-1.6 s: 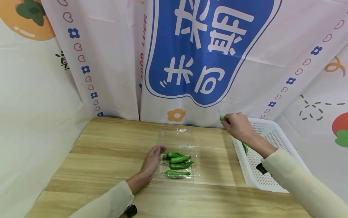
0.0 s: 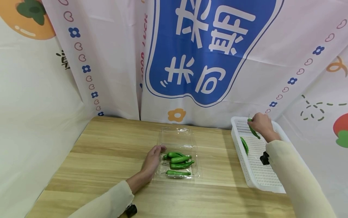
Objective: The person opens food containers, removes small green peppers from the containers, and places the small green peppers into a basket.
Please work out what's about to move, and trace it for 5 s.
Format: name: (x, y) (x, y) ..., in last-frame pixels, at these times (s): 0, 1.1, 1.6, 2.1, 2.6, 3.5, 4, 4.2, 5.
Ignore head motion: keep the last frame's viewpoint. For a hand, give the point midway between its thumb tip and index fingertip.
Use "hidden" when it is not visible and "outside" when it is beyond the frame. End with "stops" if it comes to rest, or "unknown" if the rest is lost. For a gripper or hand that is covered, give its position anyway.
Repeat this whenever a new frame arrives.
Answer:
slender green pepper: (253, 130) hidden (248, 146) stops

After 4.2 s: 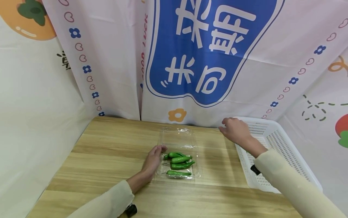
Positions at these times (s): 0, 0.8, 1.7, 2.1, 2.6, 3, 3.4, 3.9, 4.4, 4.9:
long green pepper: (178, 173) (178, 173) (178, 173) (178, 173) (178, 173) (176, 173) (175, 172) (175, 171) (175, 168) (175, 167)
right hand: (217, 126) (194, 140) (177, 161) (174, 169) stops

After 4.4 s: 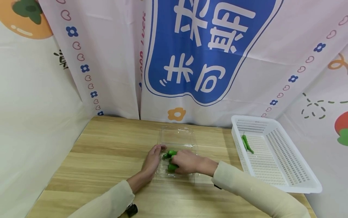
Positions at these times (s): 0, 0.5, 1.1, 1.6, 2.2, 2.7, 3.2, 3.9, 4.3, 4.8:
long green pepper: (175, 168) (175, 166) (176, 162) (183, 155) (197, 146) (208, 141) (220, 136) (235, 127) (239, 127) (248, 125)
right hand: (173, 169) (172, 169) (175, 164) (181, 159) (195, 150) (204, 145) (217, 140) (230, 133) (234, 130) (242, 128)

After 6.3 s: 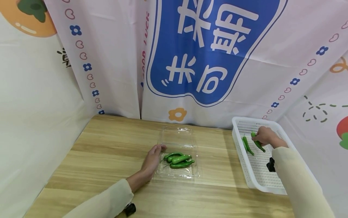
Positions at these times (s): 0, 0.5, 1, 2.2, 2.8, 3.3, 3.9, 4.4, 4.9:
long green pepper: (257, 142) (256, 146) (253, 147) (250, 148) stops
right hand: (250, 140) (248, 144) (246, 144) (244, 144) (250, 141) (248, 133) (237, 128) (224, 130) (209, 135)

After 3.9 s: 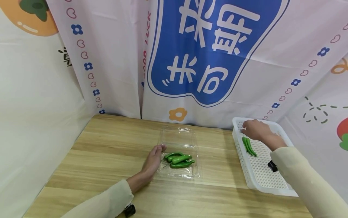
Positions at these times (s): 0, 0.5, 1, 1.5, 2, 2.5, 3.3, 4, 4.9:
right hand: (237, 129) (224, 130) (210, 135) (194, 145) (182, 154) (177, 158) (175, 159) stops

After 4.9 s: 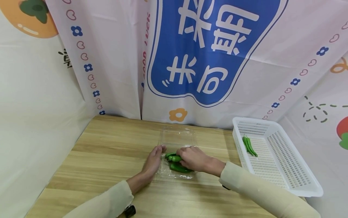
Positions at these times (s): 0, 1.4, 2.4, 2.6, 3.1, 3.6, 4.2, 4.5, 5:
plump green pepper: (178, 159) (189, 147) (207, 135) (210, 134) (222, 131) (233, 127) (246, 126) (251, 126) (256, 129)
right hand: (174, 159) (184, 151) (201, 138) (204, 138) (216, 135) (225, 130) (240, 128) (245, 128) (249, 130)

